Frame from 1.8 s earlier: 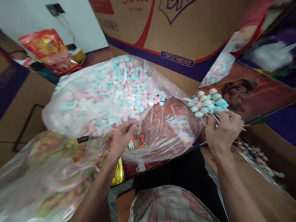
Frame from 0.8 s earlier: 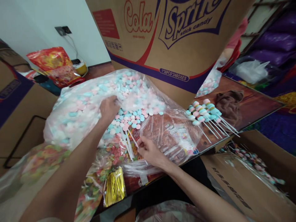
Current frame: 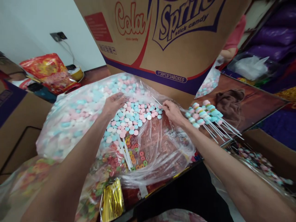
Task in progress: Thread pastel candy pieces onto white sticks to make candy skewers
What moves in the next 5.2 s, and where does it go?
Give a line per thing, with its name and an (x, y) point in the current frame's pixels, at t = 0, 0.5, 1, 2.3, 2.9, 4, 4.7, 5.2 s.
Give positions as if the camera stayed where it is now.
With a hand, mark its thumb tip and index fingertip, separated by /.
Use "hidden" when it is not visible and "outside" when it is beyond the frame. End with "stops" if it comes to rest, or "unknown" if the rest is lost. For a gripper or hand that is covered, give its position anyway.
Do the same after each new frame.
white stick for candy skewer: (157, 101) (159, 109) (148, 121) (162, 133) (158, 138) (159, 142) (154, 146) (153, 145)
pink and white candy piece: hidden hidden hidden hidden (151, 131) (156, 137) (154, 146) (154, 146)
left hand: (127, 96)/(126, 94) (146, 114)/(144, 117) (144, 126)/(145, 124) (150, 134)/(153, 132) (157, 133)/(152, 128) (155, 138)/(157, 133) (134, 145)/(139, 141) (139, 146)/(140, 148)
right hand: (164, 106)/(163, 108) (165, 112)/(164, 115) (151, 121)/(150, 123) (167, 139)/(168, 145) (164, 143)/(160, 143) (163, 145)/(160, 149) (159, 149)/(163, 158) (158, 150)/(162, 159)

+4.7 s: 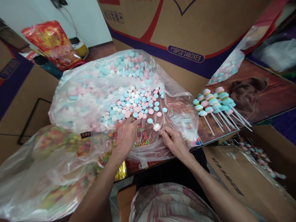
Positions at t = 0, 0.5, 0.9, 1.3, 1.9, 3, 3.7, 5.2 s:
white stick for candy skewer: (156, 127) (156, 127) (155, 125) (153, 126) (154, 133) (167, 121) (163, 124) (165, 125)
pink and white candy piece: (157, 128) (156, 127) (155, 125) (153, 127) (159, 136) (169, 125) (166, 127) (166, 126)
blue and pink candy piece: hidden hidden hidden hidden hidden hidden (153, 116) (162, 121)
left hand: (137, 125)/(142, 123) (142, 126)/(142, 129) (147, 121)/(147, 122) (146, 121)/(146, 119) (158, 135)/(156, 135) unknown
right hand: (161, 131)/(164, 139) (160, 131)/(163, 140) (161, 132)/(157, 133) (160, 133)/(156, 133) (162, 137)/(161, 144) (171, 128)/(171, 136) (169, 130)/(167, 135) (169, 130)/(169, 137)

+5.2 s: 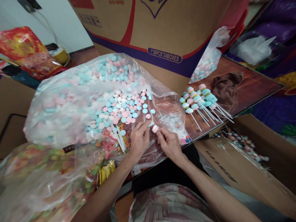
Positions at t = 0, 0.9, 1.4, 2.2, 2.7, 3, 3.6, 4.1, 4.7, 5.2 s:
white stick for candy skewer: (154, 128) (154, 125) (153, 126) (147, 128) (145, 130) (145, 131) (154, 124) (155, 122) stops
pink and white candy piece: (155, 129) (156, 128) (155, 128) (150, 129) (148, 132) (148, 132) (157, 126) (157, 126) stops
blue and pink candy piece: (151, 124) (151, 122) (151, 123) (144, 124) (141, 128) (143, 128) (152, 120) (153, 119) stops
red candy ring: hidden hidden hidden (133, 131) (134, 125) (139, 127) (150, 117) (150, 115) stops
left hand: (149, 127)/(153, 122) (134, 138)/(137, 137) (133, 138)/(132, 140) (135, 132)/(133, 130) (136, 125)/(134, 121) (139, 126)/(139, 124) (144, 114)/(145, 109) (146, 117)/(149, 116) (144, 110)/(147, 110) (142, 118)/(144, 119)
right hand: (158, 132)/(159, 139) (158, 131)/(157, 138) (158, 131)/(157, 137) (155, 134)/(149, 133) (152, 136)/(147, 135) (153, 136)/(149, 138) (160, 130)/(158, 135) (160, 130)/(158, 135) stops

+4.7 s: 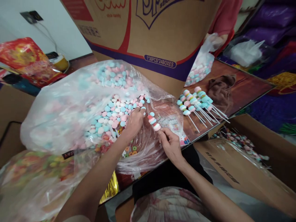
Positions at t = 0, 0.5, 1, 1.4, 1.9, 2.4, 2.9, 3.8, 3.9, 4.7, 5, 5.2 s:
white stick for candy skewer: (155, 125) (155, 125) (156, 125) (155, 125) (151, 127) (148, 130) (149, 130) (151, 129) (150, 129) (195, 109) hidden hidden
pink and white candy piece: (157, 127) (157, 127) (158, 127) (157, 127) (154, 130) (150, 133) (151, 132) (153, 131) (153, 130) hidden hidden hidden
blue and pink candy piece: (153, 121) (153, 121) (153, 122) (152, 121) (148, 124) (145, 128) (146, 127) (149, 127) (149, 127) hidden hidden hidden
red candy ring: (150, 118) (151, 118) (151, 118) (150, 118) (145, 121) (141, 125) (144, 125) hidden hidden hidden hidden hidden
pale pink candy piece: hidden hidden hidden (145, 124) (138, 121) (140, 122) (141, 122) (146, 123) (146, 124) hidden hidden hidden
left hand: (143, 114)/(146, 113) (141, 121)/(143, 122) (146, 123)/(149, 121) (144, 123)/(148, 123) (141, 124)/(139, 120) unknown
right hand: (160, 131)/(160, 139) (160, 131)/(159, 138) (160, 131)/(160, 138) (160, 132)/(159, 139) (157, 134)/(156, 139) (154, 135)/(153, 140) (155, 136)/(154, 141) (156, 133)/(156, 139) (157, 133)/(156, 138) (200, 108)/(193, 112) (206, 104)/(203, 103) (184, 118)/(182, 115)

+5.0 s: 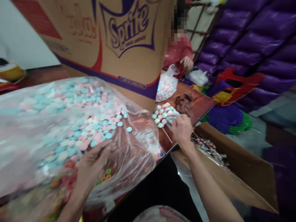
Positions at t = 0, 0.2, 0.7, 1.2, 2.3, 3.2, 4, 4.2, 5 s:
white stick for candy skewer: hidden hidden (88, 163) (112, 164) (121, 157) (116, 159) (119, 157) (116, 159) (117, 158)
blue and pink candy piece: hidden hidden hidden hidden (106, 147) (107, 151) (122, 159) (119, 161) (119, 160)
left hand: (113, 146)/(111, 142) (90, 153)/(91, 149) (65, 167)/(67, 160) (91, 163)/(95, 160) (104, 150)/(106, 143) (106, 152)/(108, 145) (107, 164)/(113, 155) (102, 165)/(108, 162) (98, 169)/(106, 164)
right hand: (175, 118)/(173, 117) (157, 133)/(155, 130) (95, 178)/(87, 177) (128, 173)/(124, 175) (132, 162)/(133, 168) (124, 163)/(117, 164) (126, 161)/(128, 170) (125, 163)/(125, 171) (125, 164)/(125, 170)

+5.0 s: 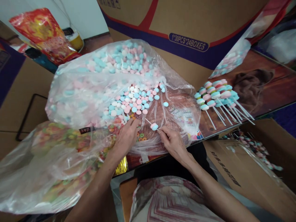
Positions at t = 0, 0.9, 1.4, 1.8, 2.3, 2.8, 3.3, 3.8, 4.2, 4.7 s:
white stick for candy skewer: (152, 125) (149, 127) (151, 124) (152, 122) (155, 122) (155, 120) (152, 124) (152, 123) (156, 124) (161, 124)
blue and pink candy piece: (154, 126) (150, 128) (155, 128) (156, 125) (157, 124) (157, 123) (154, 126) (154, 125) (157, 125) (162, 124)
green candy ring: hidden (143, 121) (152, 125) (153, 123) (155, 122) (155, 120) (151, 123) (152, 122) (156, 122) hidden
pink pastel candy piece: hidden hidden hidden hidden hidden (145, 107) (144, 113) (145, 114) hidden hidden
left hand: (136, 128)/(141, 126) (146, 122)/(142, 119) (152, 122)/(147, 118) (142, 112)/(146, 111) (144, 104)/(147, 105) (146, 109)/(147, 103) (147, 114)/(144, 109) (147, 117)/(148, 113) (150, 119)/(156, 113) (160, 124)/(164, 117)

